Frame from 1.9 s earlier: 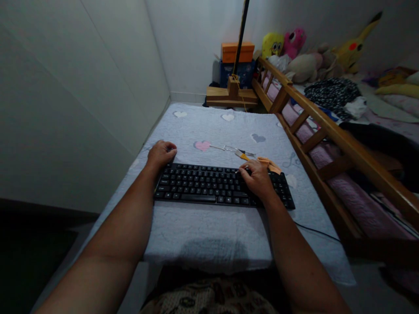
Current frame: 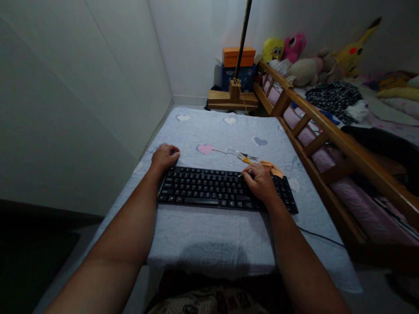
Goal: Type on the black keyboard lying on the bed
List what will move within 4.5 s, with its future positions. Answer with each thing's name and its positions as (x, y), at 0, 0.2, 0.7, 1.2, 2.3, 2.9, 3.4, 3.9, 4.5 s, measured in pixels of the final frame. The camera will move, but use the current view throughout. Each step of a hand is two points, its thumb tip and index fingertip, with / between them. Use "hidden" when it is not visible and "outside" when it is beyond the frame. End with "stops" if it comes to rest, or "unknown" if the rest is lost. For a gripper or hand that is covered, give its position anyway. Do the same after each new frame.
small white cotton swab: (246, 172) (246, 172) (245, 171) (247, 170) (242, 172) (238, 172) (238, 172) (235, 172) (239, 172)
right hand: (244, 172)/(243, 176) (243, 172)/(242, 176) (244, 171)/(241, 174) (244, 170)/(241, 173) (241, 172)/(239, 177) (238, 171)/(236, 176) (237, 172)/(236, 177) (233, 173)/(231, 177) (238, 171)/(236, 176)

